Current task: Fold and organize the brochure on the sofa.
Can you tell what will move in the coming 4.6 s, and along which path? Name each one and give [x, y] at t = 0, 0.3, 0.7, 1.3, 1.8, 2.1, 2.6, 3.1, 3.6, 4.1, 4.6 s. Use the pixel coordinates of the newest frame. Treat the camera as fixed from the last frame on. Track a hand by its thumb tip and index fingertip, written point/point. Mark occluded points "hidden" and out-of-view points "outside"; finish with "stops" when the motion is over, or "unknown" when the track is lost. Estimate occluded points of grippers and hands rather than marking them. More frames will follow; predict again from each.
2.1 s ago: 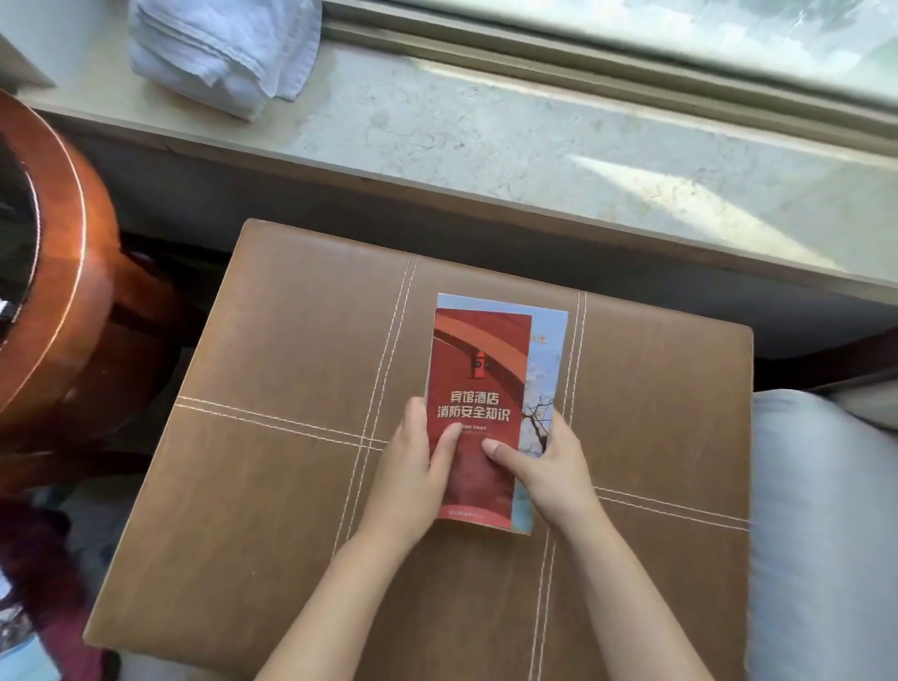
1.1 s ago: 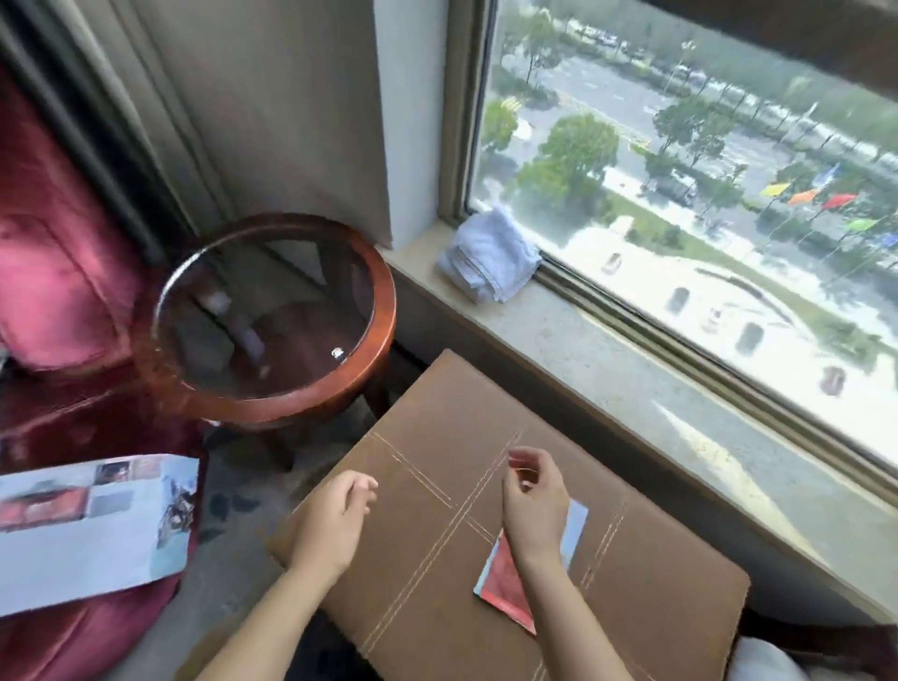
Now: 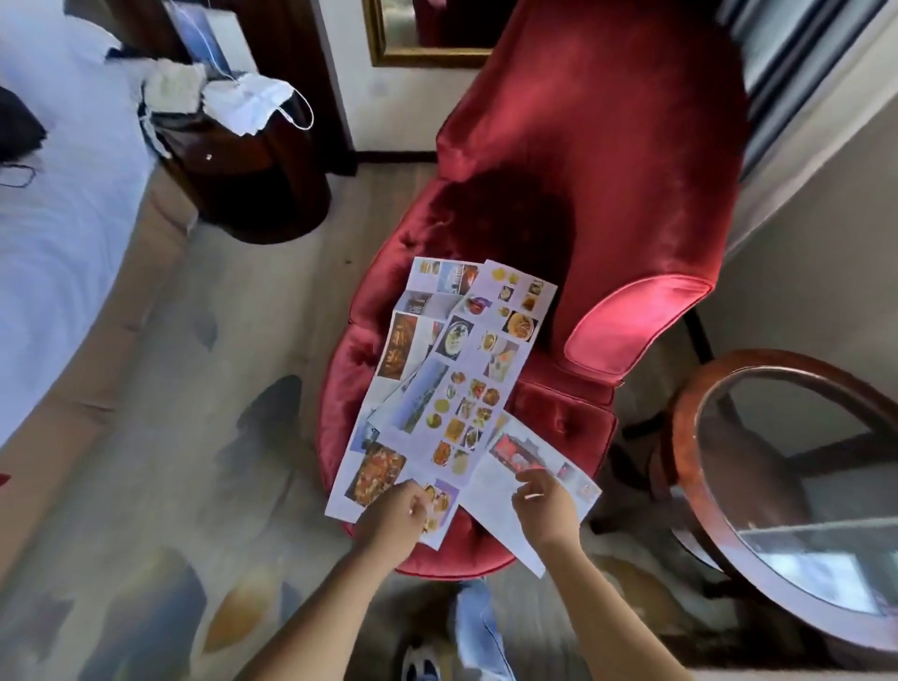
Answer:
food brochure with crab cover: [463, 386] [463, 386] [463, 386] [469, 374] [452, 360] [456, 367] [458, 376] [439, 367] [431, 380] [419, 383] [422, 398]
left hand: [422, 501]/[428, 503] [435, 480]/[434, 474] [434, 486]/[430, 483] [384, 460]/[365, 449] [385, 414]/[388, 423] [376, 394]/[401, 420] [412, 420]/[410, 418] [404, 385]/[407, 389] [409, 392]/[404, 402] [403, 394]/[397, 387] [416, 406]/[409, 406]
right hand: [519, 497]/[515, 479] [500, 448]/[499, 434] [447, 476]/[451, 442] [443, 485]/[444, 448] [408, 445]/[424, 409] [448, 416]/[450, 423] [445, 414]/[456, 393] [442, 404]/[442, 396] [433, 395]/[431, 397] [432, 396]/[440, 382] [442, 412]/[437, 413]

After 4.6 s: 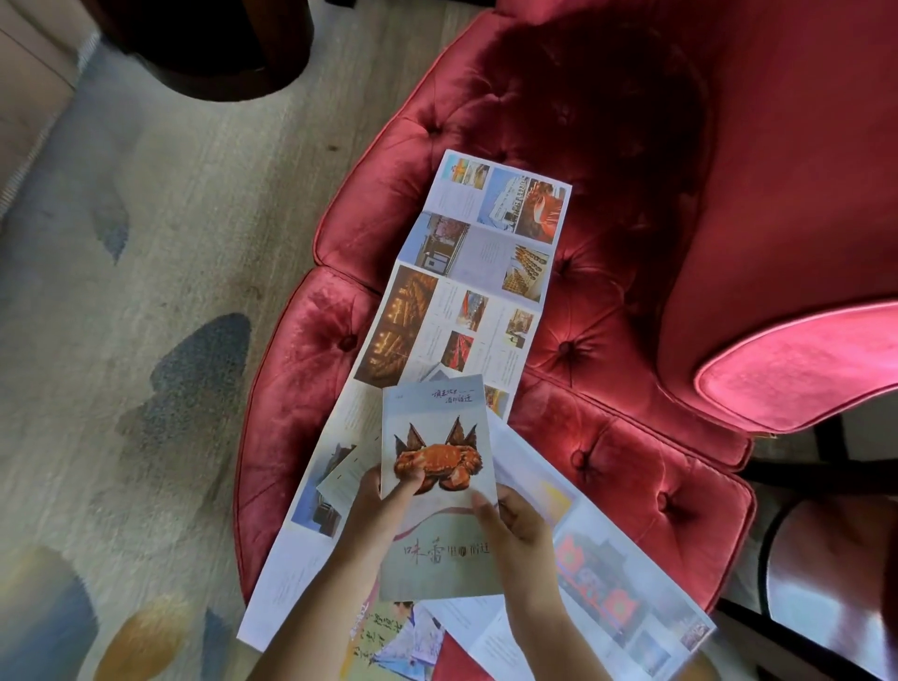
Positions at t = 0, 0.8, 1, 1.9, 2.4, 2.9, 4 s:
food brochure with crab cover: [439, 484] [665, 499] [665, 497] [672, 506] stops
brochure with horse statue cover: [561, 562] [561, 562] [561, 562] [553, 571] [547, 619] [528, 543] [497, 535]
left hand: [421, 464]/[406, 453] [600, 530]/[604, 498] [601, 512]/[605, 485] [408, 488]/[364, 437] [361, 514]/[364, 503] [350, 512]/[338, 490] [335, 507]/[343, 496]
right hand: [473, 495]/[464, 496] [684, 516]/[696, 492] [682, 516]/[692, 503] [620, 662]/[610, 666] unknown

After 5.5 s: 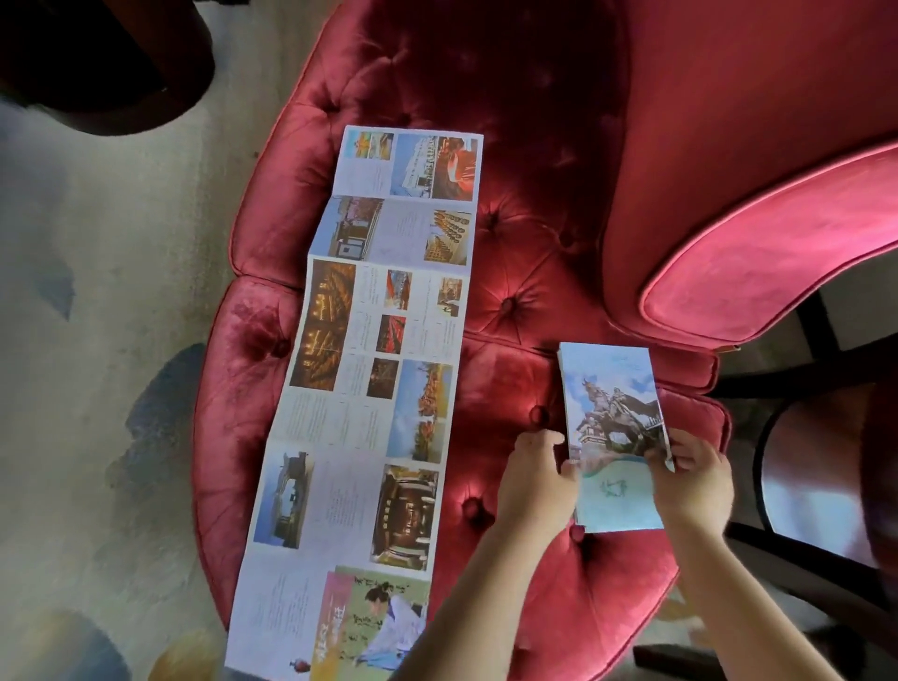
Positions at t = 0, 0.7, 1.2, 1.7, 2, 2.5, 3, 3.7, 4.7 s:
brochure with horse statue cover: [615, 437] [636, 430] stops
brochure with wine jar cover: [365, 400] [333, 409] [295, 383] [309, 365] [304, 387] [259, 466] [331, 411] [230, 445] [534, 438]
left hand: [563, 458]/[562, 433] [268, 585]/[225, 590] [211, 527]/[242, 553] [313, 544]/[311, 557] [286, 551]/[285, 538] [286, 509]/[293, 490] [339, 465]/[332, 466] [264, 458]/[262, 433] [508, 458]/[511, 434]
right hand: [655, 452]/[667, 433] [418, 645]/[380, 591] [401, 612]/[394, 572] [370, 500]/[378, 422] [389, 511]/[378, 468] [359, 526]/[357, 518] [409, 416]/[414, 381] [352, 453]/[363, 428] [577, 440]/[594, 436]

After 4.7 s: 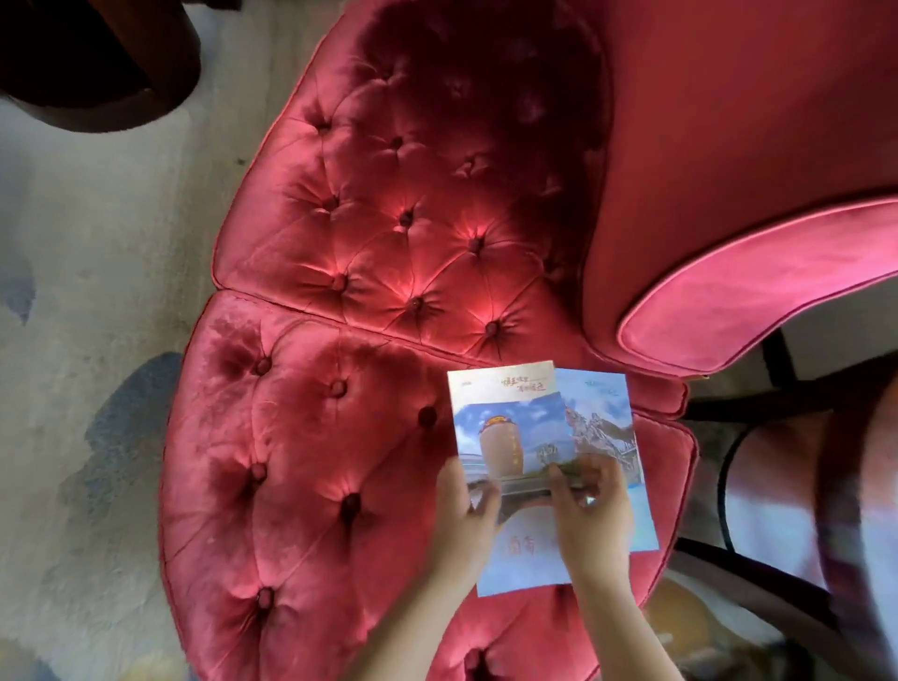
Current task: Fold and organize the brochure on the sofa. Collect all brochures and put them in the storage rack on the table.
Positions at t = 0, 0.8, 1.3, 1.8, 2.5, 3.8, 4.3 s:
brochure with horse statue cover: [615, 442] [609, 354] hidden hidden hidden hidden hidden
brochure with wine jar cover: [516, 475] [579, 445] [505, 466] [550, 398] hidden outside outside
left hand: [487, 484]/[490, 461] [546, 469]/[547, 437] [472, 457]/[468, 434] [498, 420]/[489, 385] unknown
right hand: [554, 468]/[570, 464] [604, 471]/[604, 456] [516, 468]/[519, 456] [570, 423]/[566, 394] unknown

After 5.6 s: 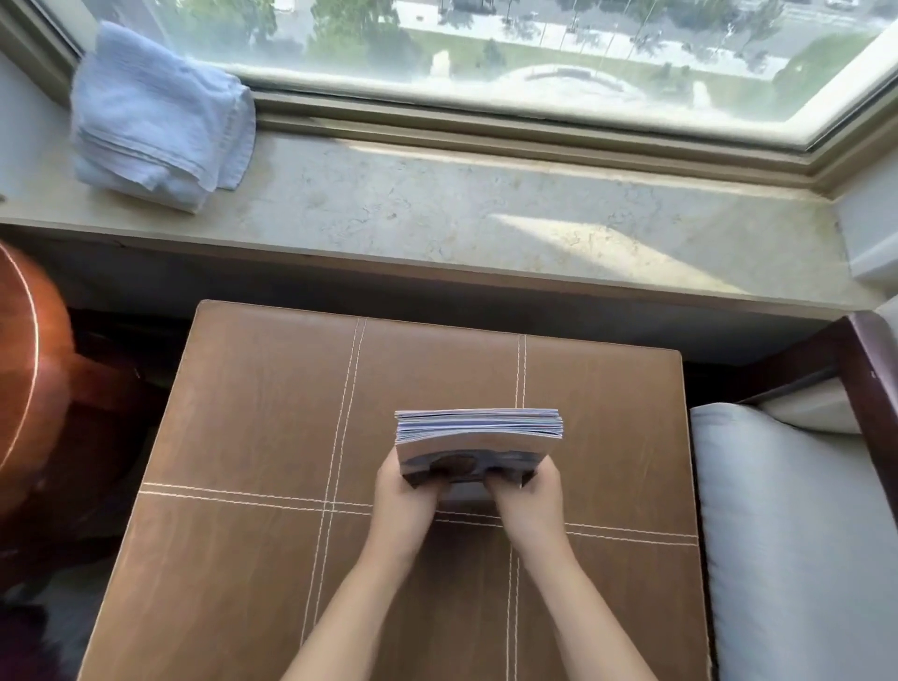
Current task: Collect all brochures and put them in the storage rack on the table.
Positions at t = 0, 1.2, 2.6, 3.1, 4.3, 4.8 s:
brochure with wine jar cover: [474, 452] hidden outside outside hidden hidden
left hand: [451, 483]/[452, 444] outside outside outside unknown
right hand: [490, 475]/[489, 441] outside outside outside unknown

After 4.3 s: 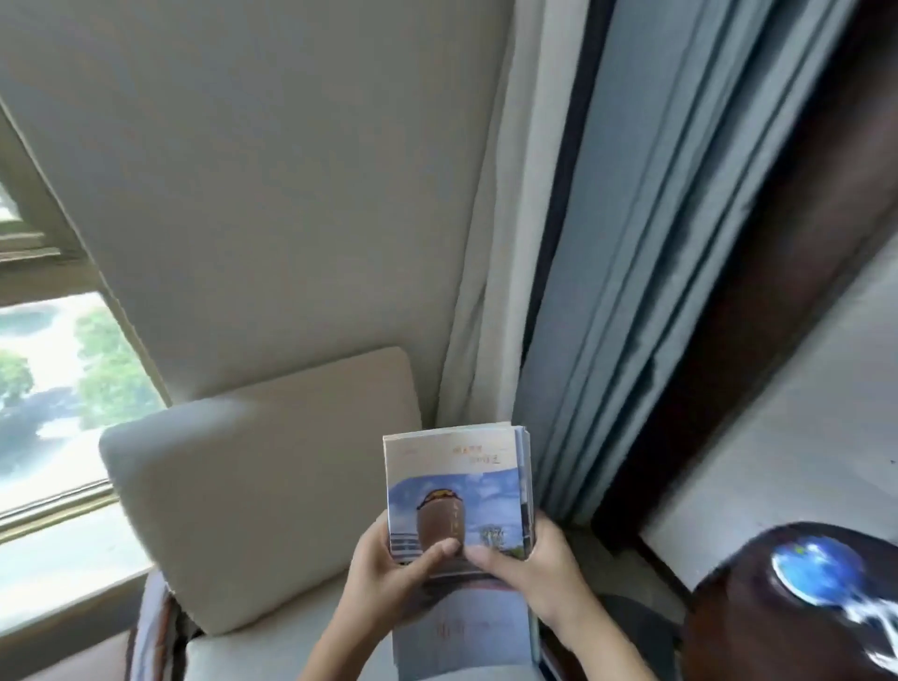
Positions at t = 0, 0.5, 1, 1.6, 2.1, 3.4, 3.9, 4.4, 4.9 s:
brochure with wine jar cover: [459, 541] outside hidden outside outside outside hidden hidden hidden
left hand: [458, 560]/[440, 525] outside unknown
right hand: [467, 561]/[469, 527] outside unknown

